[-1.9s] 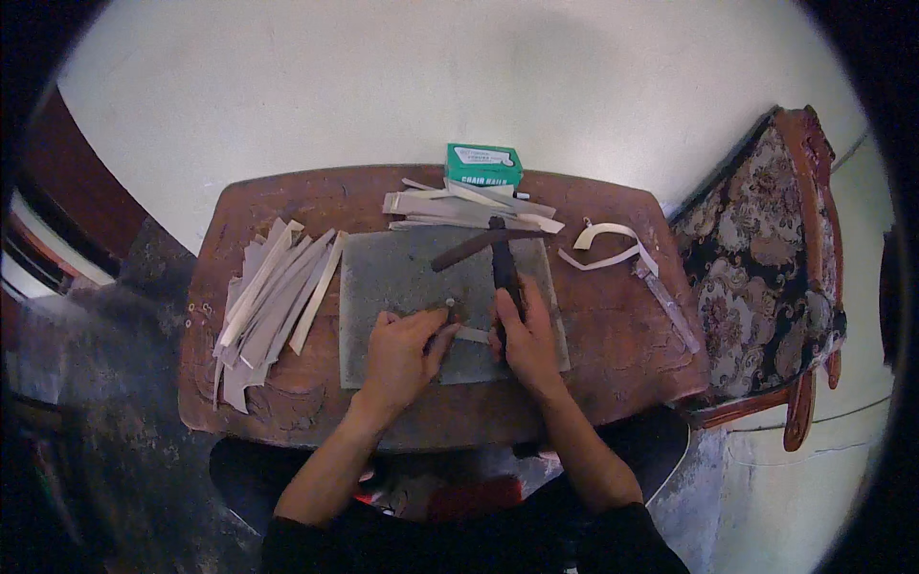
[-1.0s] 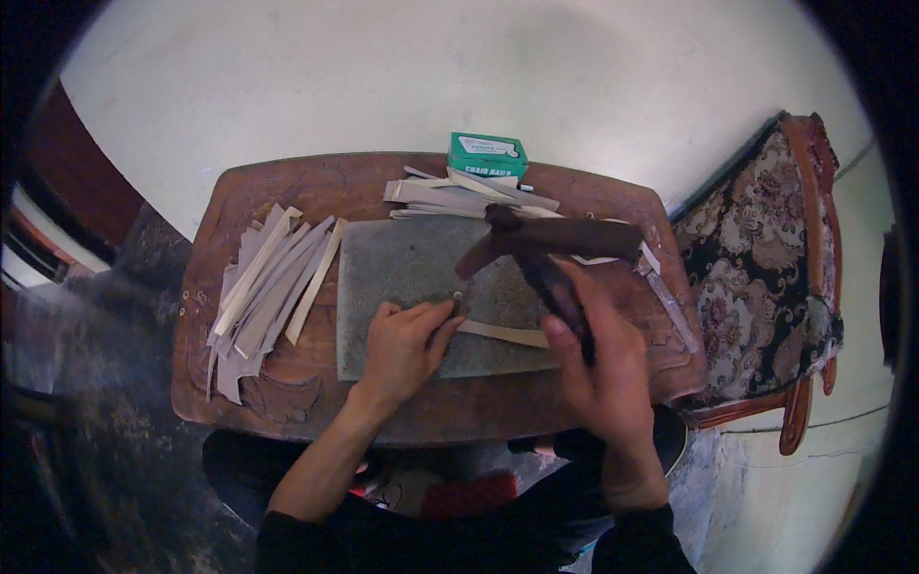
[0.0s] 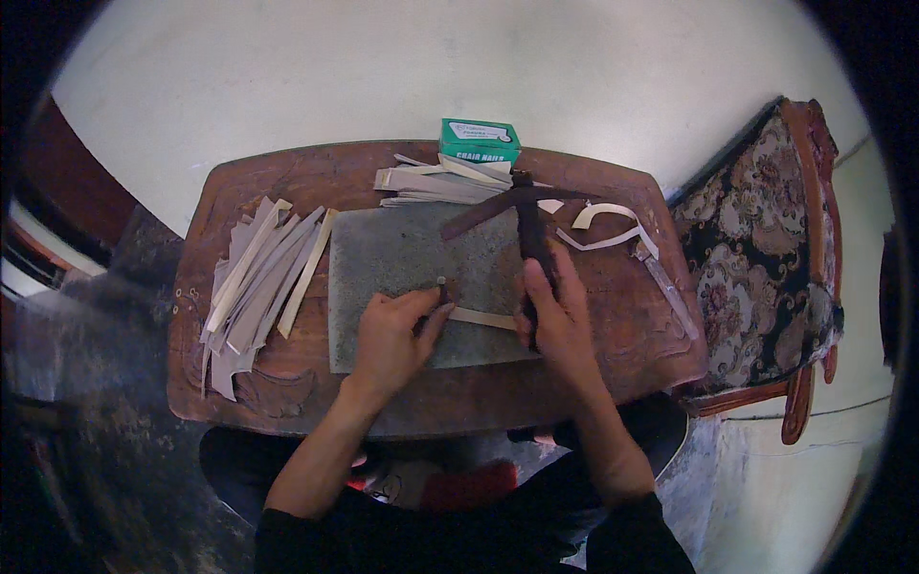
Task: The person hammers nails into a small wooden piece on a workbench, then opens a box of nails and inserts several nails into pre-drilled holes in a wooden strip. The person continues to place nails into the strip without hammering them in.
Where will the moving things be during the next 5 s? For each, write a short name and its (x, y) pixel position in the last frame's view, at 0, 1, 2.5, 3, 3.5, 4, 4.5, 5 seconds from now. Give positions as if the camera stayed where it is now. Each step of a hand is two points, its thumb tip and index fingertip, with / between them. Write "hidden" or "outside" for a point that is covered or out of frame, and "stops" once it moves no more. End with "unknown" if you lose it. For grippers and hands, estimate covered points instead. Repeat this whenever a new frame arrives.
dark-handled hammer: (530, 230) (508, 233) (546, 246) (530, 274) (548, 269) (528, 264) (533, 233) (522, 236)
right hand: (528, 265)/(525, 247) (507, 264)/(500, 252) (552, 296)/(562, 252) (547, 330)/(557, 274) (546, 328)/(559, 270) (541, 325)/(550, 271) (533, 270)/(525, 255) (521, 265)/(513, 254)

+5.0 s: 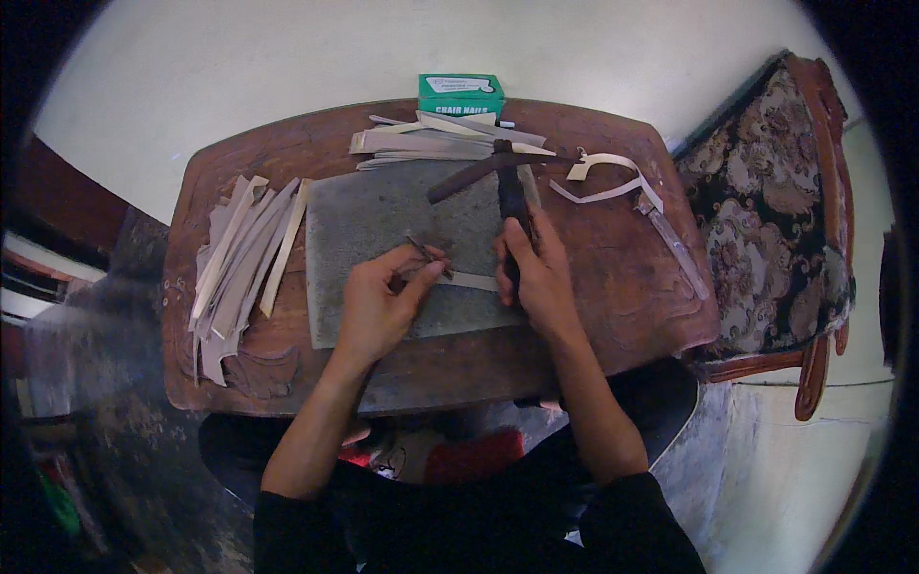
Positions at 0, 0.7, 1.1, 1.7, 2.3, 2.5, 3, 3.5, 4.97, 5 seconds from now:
dark-handled hammer: (510, 189) (513, 191) (546, 211) (542, 228) (529, 229) (561, 222) (533, 207) (516, 194) stops
small metal hole punch: (425, 253) (449, 250) (461, 255) (459, 257) (458, 259) (459, 255) (452, 256) (432, 248) (463, 257) (463, 259)
beige leather strip with flared ends: (454, 277) (464, 279) (469, 282) (469, 282) (467, 281) (468, 280) (464, 280) (461, 279) (475, 286) (474, 286)
left hand: (437, 271)/(437, 270) (451, 278)/(447, 262) (459, 281)/(453, 265) (456, 283)/(451, 268) (456, 281)/(450, 268) (457, 282)/(451, 269) (453, 280)/(446, 268) (443, 267)/(440, 265) (464, 288)/(454, 273) (464, 288)/(455, 272)
right hand: (510, 221)/(502, 210) (512, 221)/(509, 199) (561, 274)/(572, 208) (550, 291)/(561, 231) (553, 288)/(565, 227) (560, 285)/(572, 224) (540, 267)/(548, 224) (515, 228)/(511, 214) (520, 235)/(515, 217) (523, 236)/(518, 218)

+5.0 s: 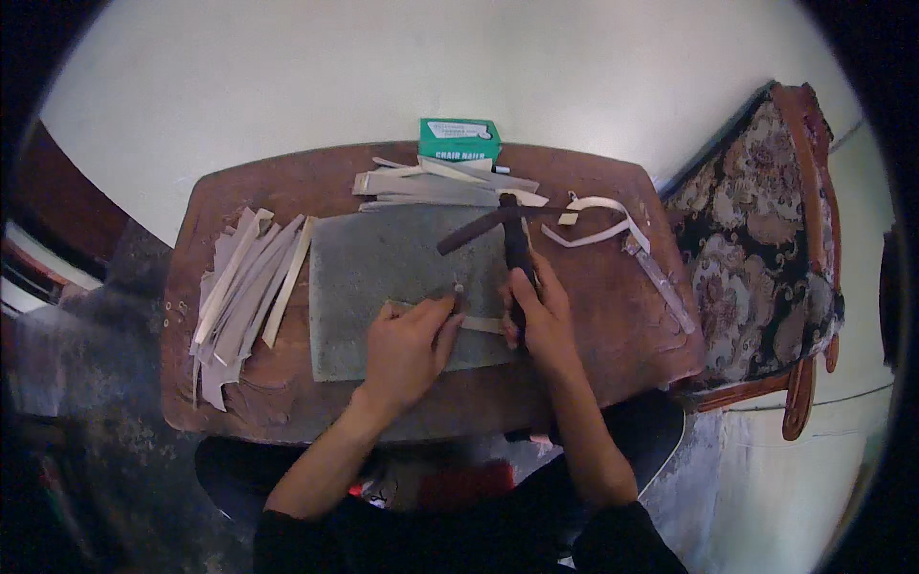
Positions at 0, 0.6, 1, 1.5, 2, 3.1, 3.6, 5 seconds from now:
dark-handled hammer: (514, 240) (540, 259) (527, 269) (515, 270) (528, 227) (509, 225) (507, 228) (540, 261)
right hand: (515, 275)/(510, 257) (551, 320)/(565, 263) (545, 326)/(557, 268) (538, 329)/(548, 274) (527, 272)/(527, 245) (506, 255)/(501, 242) (505, 260)/(501, 244) (560, 321)/(572, 262)

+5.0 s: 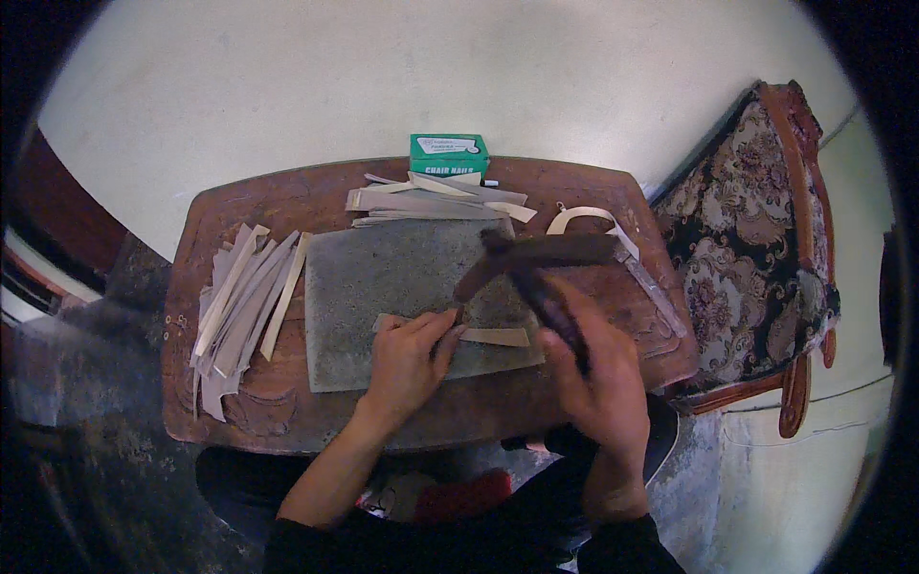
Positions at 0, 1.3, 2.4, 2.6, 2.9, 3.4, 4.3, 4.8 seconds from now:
dark-handled hammer: (526, 278) (506, 245) (503, 245) (501, 246) (508, 251) (535, 285) (555, 284) (532, 279)
small metal hole punch: (459, 311) (434, 305) (445, 310) (463, 311) (469, 310) (472, 315) (475, 311) (468, 315)
right hand: (546, 335)/(557, 279) (505, 272)/(500, 264) (502, 273)/(497, 263) (500, 274)/(493, 264) (506, 277)/(504, 261) (554, 337)/(565, 287) (562, 340)/(577, 287) (548, 331)/(560, 286)

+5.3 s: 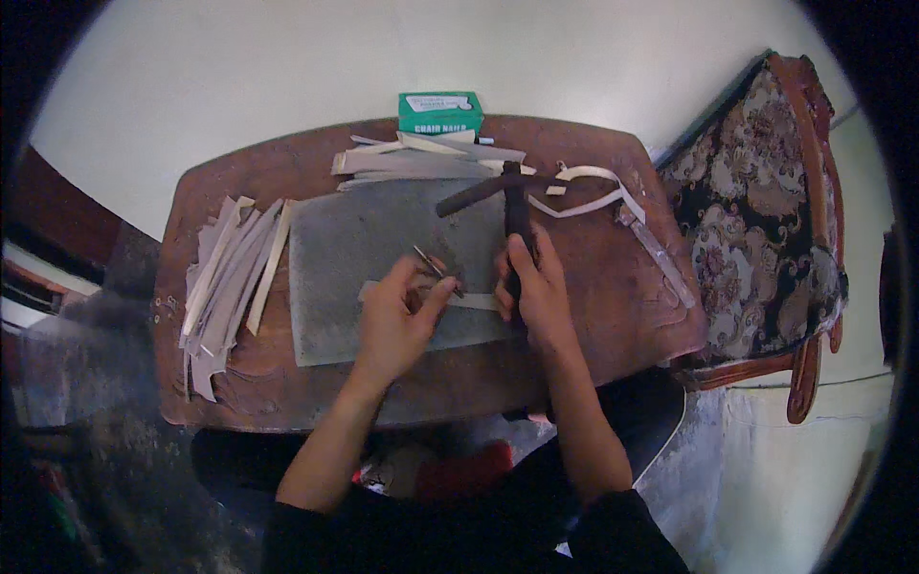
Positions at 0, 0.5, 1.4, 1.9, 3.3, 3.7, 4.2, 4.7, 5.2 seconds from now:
dark-handled hammer: (515, 210) (512, 208) (512, 212) (543, 239) (551, 237) (536, 204) (521, 207) stops
small metal hole punch: (434, 267) (438, 271) (475, 277) (473, 280) (474, 277) (455, 268) (448, 274) (451, 275) (459, 274)
beige leather strip with flared ends: (452, 298) (457, 299) (478, 302) (478, 301) (479, 301) (470, 300) (463, 299) (465, 300) (474, 300)
left hand: (450, 283)/(440, 275) (455, 285)/(440, 281) (475, 304)/(465, 283) (476, 303)/(465, 280) (476, 302)/(465, 284) (469, 294)/(456, 288) (464, 286)/(454, 282) (467, 289)/(455, 283) (473, 298)/(459, 288)
right hand: (512, 237)/(506, 226) (508, 237)/(505, 227) (511, 241)/(508, 228) (571, 301)/(578, 244) (568, 302)/(579, 244) (534, 238)/(523, 224) (518, 235)/(512, 224) stops

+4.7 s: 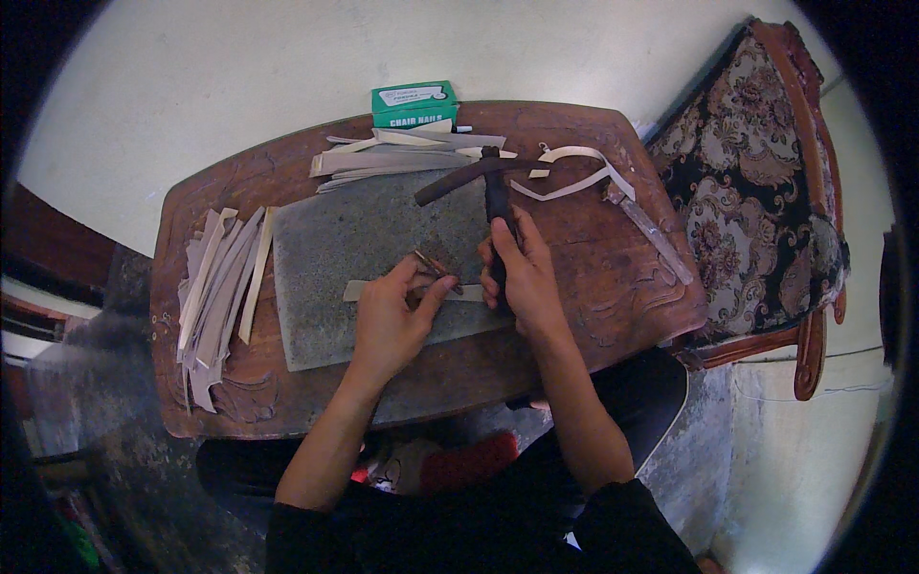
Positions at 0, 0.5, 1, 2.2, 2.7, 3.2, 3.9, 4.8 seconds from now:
dark-handled hammer: (495, 192) (495, 194) (562, 185) (525, 236) (556, 190) (509, 192) (510, 191) (529, 190)
small metal hole punch: (434, 268) (442, 267) (467, 270) (463, 276) (465, 269) (438, 266) (444, 267) (473, 268)
beige leather strip with flared ends: (449, 293) (459, 292) (472, 294) (471, 293) (472, 292) (455, 293) (460, 293) (478, 294)
left hand: (451, 282)/(439, 276) (458, 290)/(442, 282) (469, 296)/(458, 279) (467, 296)/(462, 275) (470, 292)/(458, 280) (451, 280)/(443, 279) (458, 280)/(450, 275) (475, 293)/(471, 279)
right hand: (495, 221)/(489, 212) (493, 223)/(488, 212) (563, 238)/(566, 209) (556, 298)/(565, 242) (556, 245)/(555, 211) (505, 221)/(502, 208) (507, 217)/(501, 208) (529, 217)/(525, 203)

